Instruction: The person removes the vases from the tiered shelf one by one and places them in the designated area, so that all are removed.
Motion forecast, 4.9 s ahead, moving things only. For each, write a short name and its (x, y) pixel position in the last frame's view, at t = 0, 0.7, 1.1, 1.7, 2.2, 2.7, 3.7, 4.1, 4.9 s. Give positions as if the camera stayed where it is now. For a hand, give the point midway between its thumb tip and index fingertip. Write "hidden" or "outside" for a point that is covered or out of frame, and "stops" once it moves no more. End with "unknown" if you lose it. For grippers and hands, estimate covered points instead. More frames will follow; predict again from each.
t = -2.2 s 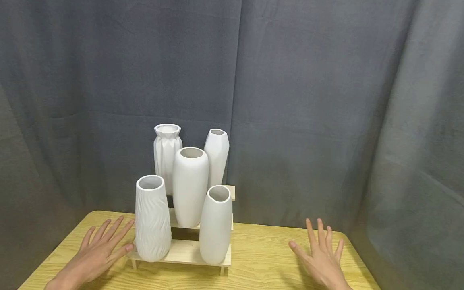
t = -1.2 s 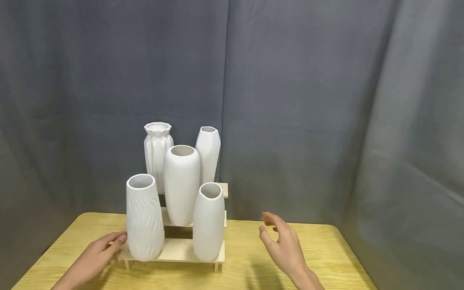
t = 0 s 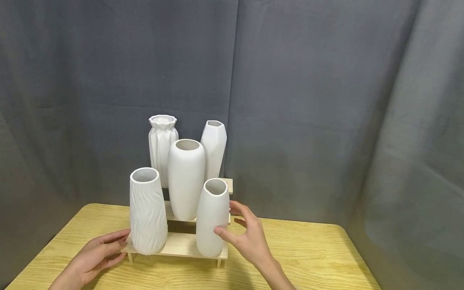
smooth white barrel-shaped vase: (213, 218) (213, 218) (213, 218) (212, 220) (220, 216) (239, 205) (269, 193) (279, 192) (307, 196)
right hand: (223, 211) (216, 211) (217, 211) (214, 213) (222, 211) (240, 201) (267, 189) (277, 187) (303, 191)

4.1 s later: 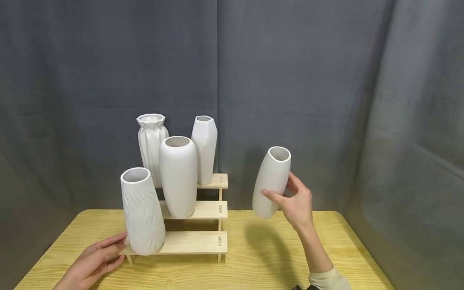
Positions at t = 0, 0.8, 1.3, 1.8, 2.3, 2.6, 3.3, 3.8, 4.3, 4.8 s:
smooth white barrel-shaped vase: (272, 182) (302, 184) (312, 191) stops
right hand: (271, 178) (298, 180) (309, 185) (311, 188) (315, 188) (321, 184) (310, 174) (280, 176) (245, 188) (208, 195)

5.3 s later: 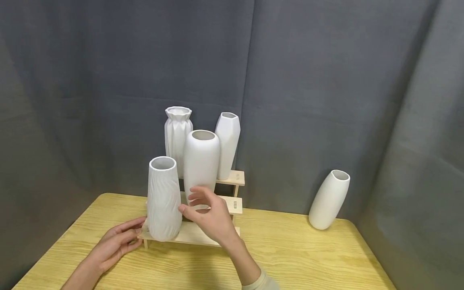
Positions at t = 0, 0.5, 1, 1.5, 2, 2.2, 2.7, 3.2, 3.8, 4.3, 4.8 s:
white wavy-textured vase: (164, 199) (164, 199) (164, 199) (164, 199) (163, 199) (164, 199) (164, 199) (162, 199) (165, 192) (179, 180) (203, 168)
right hand: (189, 196) (177, 199) (173, 200) (169, 207) (168, 208) (167, 208) (167, 208) (165, 209) (168, 204) (181, 197) (200, 190)

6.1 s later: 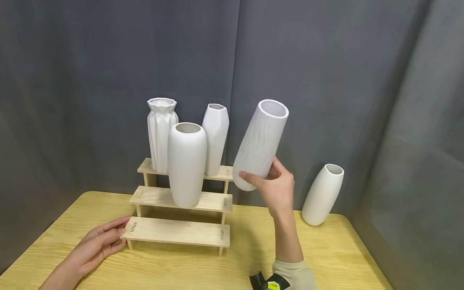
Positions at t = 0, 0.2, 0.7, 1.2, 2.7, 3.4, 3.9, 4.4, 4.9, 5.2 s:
white wavy-textured vase: hidden (265, 146) (285, 156) (294, 168) (295, 189) stops

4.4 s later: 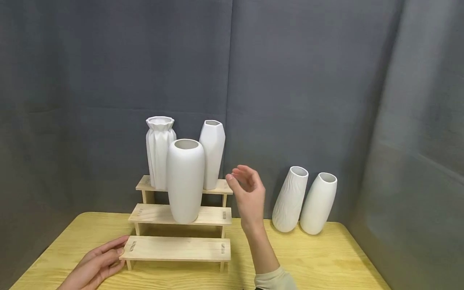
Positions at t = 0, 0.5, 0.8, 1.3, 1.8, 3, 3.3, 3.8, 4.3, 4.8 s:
tall white round-shouldered vase: (186, 180) (186, 180) (186, 180) (186, 181) (186, 181) (186, 183) (186, 184) (190, 178) (201, 171) (223, 162)
right hand: (234, 170) (206, 176) (202, 182) (194, 188) (193, 188) (191, 190) (191, 190) (195, 187) (204, 182) (222, 174)

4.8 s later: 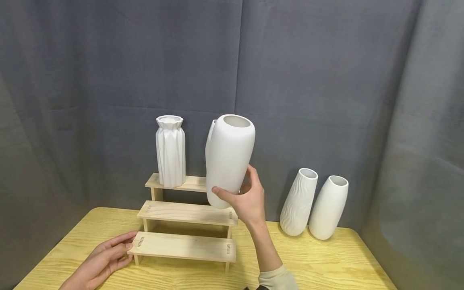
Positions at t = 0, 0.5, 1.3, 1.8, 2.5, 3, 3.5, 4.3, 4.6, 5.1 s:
tall white round-shouldered vase: (230, 161) (248, 157) (264, 165) (265, 180) (266, 194) (266, 197) stops
left hand: (139, 234) (139, 234) (139, 233) (139, 233) (139, 234) (139, 234) (139, 234) (140, 231) (142, 224) (162, 221)
right hand: (228, 173) (245, 170) (261, 174) (265, 186) (264, 199) (263, 201) (263, 205) (265, 196) (270, 185) (275, 174)

